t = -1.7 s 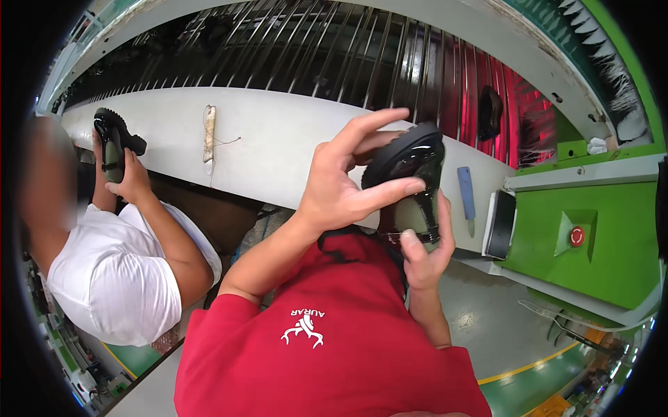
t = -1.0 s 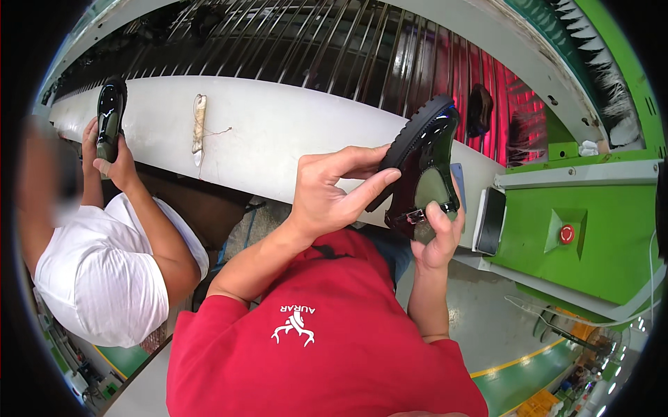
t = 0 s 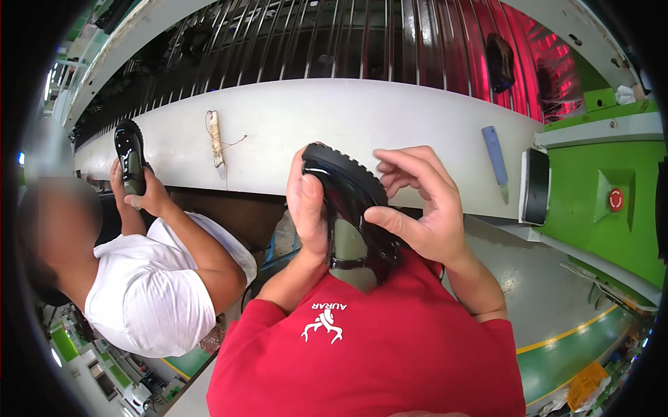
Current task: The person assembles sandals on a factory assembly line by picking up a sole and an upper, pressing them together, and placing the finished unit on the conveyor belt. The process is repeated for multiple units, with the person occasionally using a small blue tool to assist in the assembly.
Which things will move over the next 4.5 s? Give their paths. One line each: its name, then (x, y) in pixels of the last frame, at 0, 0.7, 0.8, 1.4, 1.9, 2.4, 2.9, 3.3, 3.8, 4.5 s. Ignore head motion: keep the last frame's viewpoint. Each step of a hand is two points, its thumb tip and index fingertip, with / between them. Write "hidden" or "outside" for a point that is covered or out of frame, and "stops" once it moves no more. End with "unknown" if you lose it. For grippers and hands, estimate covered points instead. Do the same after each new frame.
black patent buckle shoe with sole attached: (353, 217) (355, 226) (356, 221) (368, 171) (440, 122) (412, 103) (404, 93) (414, 95) (420, 103) (347, 161)
left hand: (306, 179)/(326, 148) (320, 196)/(330, 157) (320, 187)/(331, 148) (317, 105)/(341, 88) (374, 138)/(352, 92) (407, 120)/(382, 71) (402, 84)/(376, 62) (417, 94)/(389, 62) (428, 103)/(398, 65) (340, 179)/(316, 114)
right hand: (364, 216)/(381, 156) (382, 200)/(385, 191) (385, 184)/(385, 177) (391, 200)/(399, 110) (457, 180)/(510, 61) (470, 56)/(417, 52) (461, 46)/(421, 43) (463, 50)/(424, 46) (465, 55)/(431, 55) (373, 207)/(380, 128)

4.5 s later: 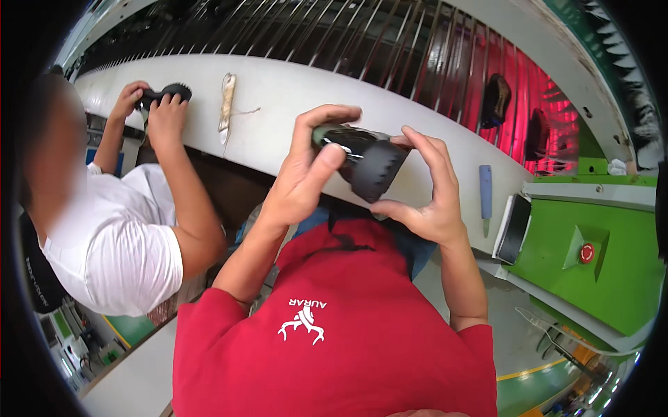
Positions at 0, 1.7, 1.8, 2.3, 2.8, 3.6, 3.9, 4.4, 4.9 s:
black patent buckle shoe with sole attached: (360, 158) (373, 180) (390, 184) (401, 176) (398, 163) (399, 157) (398, 159) (564, 100) hidden
left hand: (356, 172)/(339, 106) (360, 206)/(376, 147) (370, 203)/(396, 158) (388, 210)/(400, 149) (384, 184)/(383, 132) (389, 178)/(381, 132) (385, 179)/(379, 134) (369, 152)/(362, 122) (375, 156)/(373, 140)
right hand: (371, 209)/(400, 137) (375, 205)/(400, 170) (383, 212)/(407, 173) (384, 237)/(455, 148) (403, 194)/(439, 143) (397, 188)/(444, 142) (397, 191)/(440, 146) (519, 136)/(623, 137) unknown

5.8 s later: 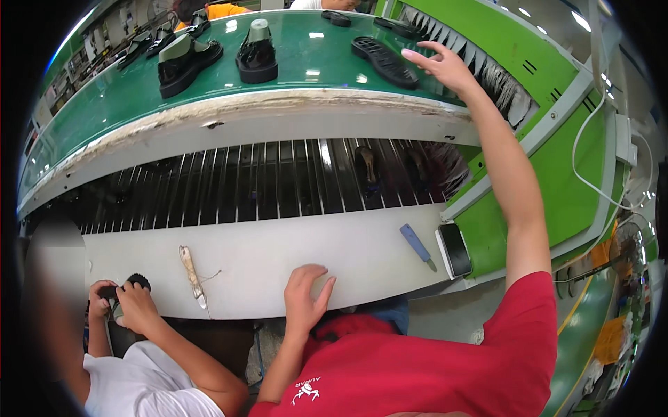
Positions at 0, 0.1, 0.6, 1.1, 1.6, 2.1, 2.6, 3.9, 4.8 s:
black rubber sole: hidden hidden hidden hidden hidden outside (357, 212) (361, 257) (336, 247)
left hand: (329, 280)/(323, 272) (319, 284)/(314, 279) (310, 284)/(308, 288) (312, 284)/(312, 287) (325, 280)/(323, 285) (301, 279)/(300, 283) (347, 228)/(333, 198) (347, 208)/(345, 202) (323, 206)/(320, 201)
right hand: (410, 56)/(426, 49) (419, 52)/(432, 53) (513, 84)/(524, 84) (508, 95)/(516, 97) (478, 52)/(481, 54) outside (358, 201)/(355, 180) (377, 207)/(362, 211) (402, 177)/(416, 161)

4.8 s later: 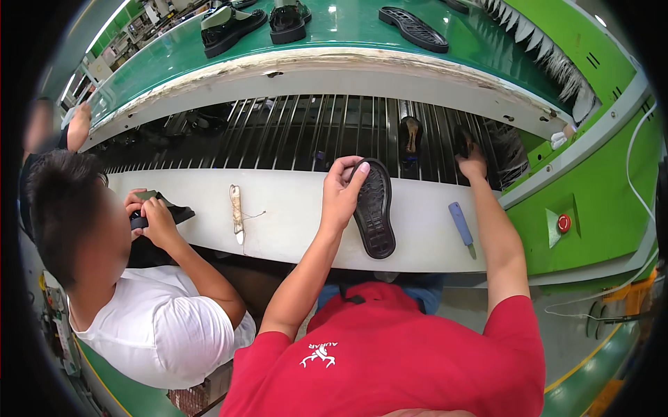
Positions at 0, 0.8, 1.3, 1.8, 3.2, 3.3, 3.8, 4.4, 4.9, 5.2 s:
black rubber sole: (373, 208) (374, 212) (364, 219) (358, 224) (349, 208) (349, 209) (359, 219) (384, 231) (373, 227) (362, 218)
black patent shoe upper on green last: (464, 146) (414, 215) (418, 221) (418, 221) (418, 221) (418, 221) (418, 221) (418, 221) (418, 221) (406, 213)
left hand: (365, 166)/(364, 161) (369, 173)/(367, 158) (349, 176)/(348, 163) (345, 184)/(343, 175) (350, 159)/(335, 139) (349, 162)/(336, 144) (349, 166)/(341, 157) (382, 209)/(369, 196) (365, 186)/(363, 182) (348, 177)/(347, 178)
right hand: (456, 155)/(471, 141) (413, 227)/(430, 188) (382, 57)/(378, 18) (334, 119)/(302, 39) (378, 173)/(384, 166) (383, 176)/(390, 170) (312, 161)/(280, 99) (390, 204)/(399, 187) (397, 205)/(412, 174) (398, 220)/(416, 187)

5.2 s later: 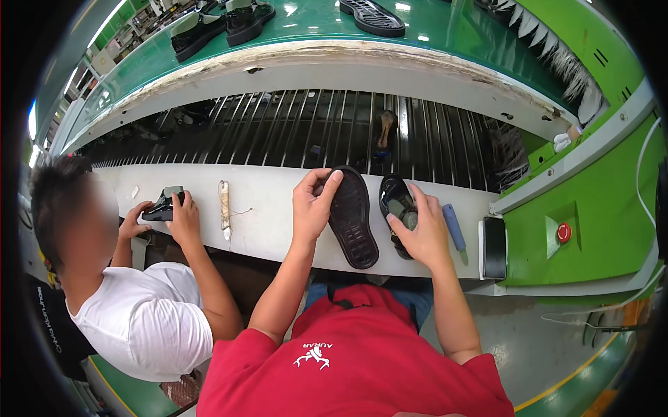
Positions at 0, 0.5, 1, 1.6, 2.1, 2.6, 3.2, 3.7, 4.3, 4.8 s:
black rubber sole: (352, 217) (370, 218) (380, 245) (355, 220) (364, 219) (361, 215) (367, 219) (367, 222) (370, 218) (370, 218)
black patent shoe upper on green last: (399, 214) (406, 230) (406, 230) (400, 215) (420, 227) (387, 243) (375, 254) stops
left hand: (338, 174)/(338, 175) (362, 184)/(356, 166) (371, 212)/(366, 191) (343, 176)/(339, 168) (355, 179)/(353, 167) (344, 172)/(366, 166) (385, 231)/(373, 182) (388, 234)/(375, 187) (390, 227)/(377, 185) (386, 225)/(373, 185)
right hand: (391, 221)/(412, 187) (392, 186)/(405, 159) (393, 219)/(402, 198) (395, 218)/(417, 182) (399, 256)/(431, 229) (375, 280)/(407, 241) (367, 293)/(395, 250) (366, 294)/(396, 250) (368, 290)/(398, 247) (368, 289)/(397, 246)

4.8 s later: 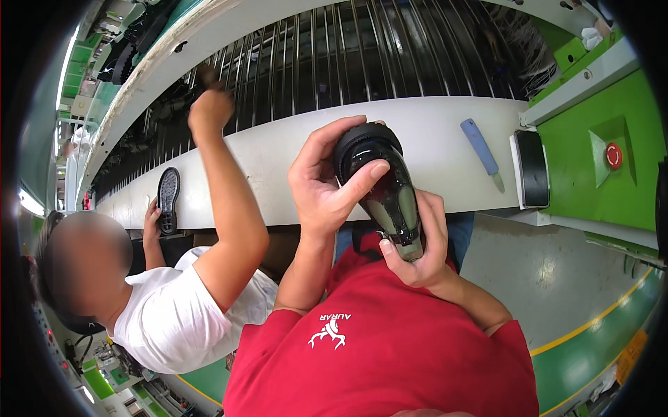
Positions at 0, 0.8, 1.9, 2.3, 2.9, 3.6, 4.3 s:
black rubber sole: (362, 160) (363, 164) (396, 128) (391, 127) (384, 121) (361, 142) (368, 164)
black patent shoe upper on green last: (386, 198) (387, 201) (441, 153) (438, 146) (432, 140) (342, 186) (348, 211)
left hand: (384, 164)/(356, 118) (388, 170)/(360, 125) (394, 164)/(376, 114) (383, 156)/(370, 115) (366, 139)/(361, 112) (276, 135)/(282, 98) (298, 150)/(294, 90)
right hand: (385, 242)/(410, 184) (387, 241)/(411, 185) (441, 213)/(440, 153) (452, 198)/(436, 147) (440, 199)/(433, 137) (361, 217)/(384, 138) (358, 150)/(347, 116)

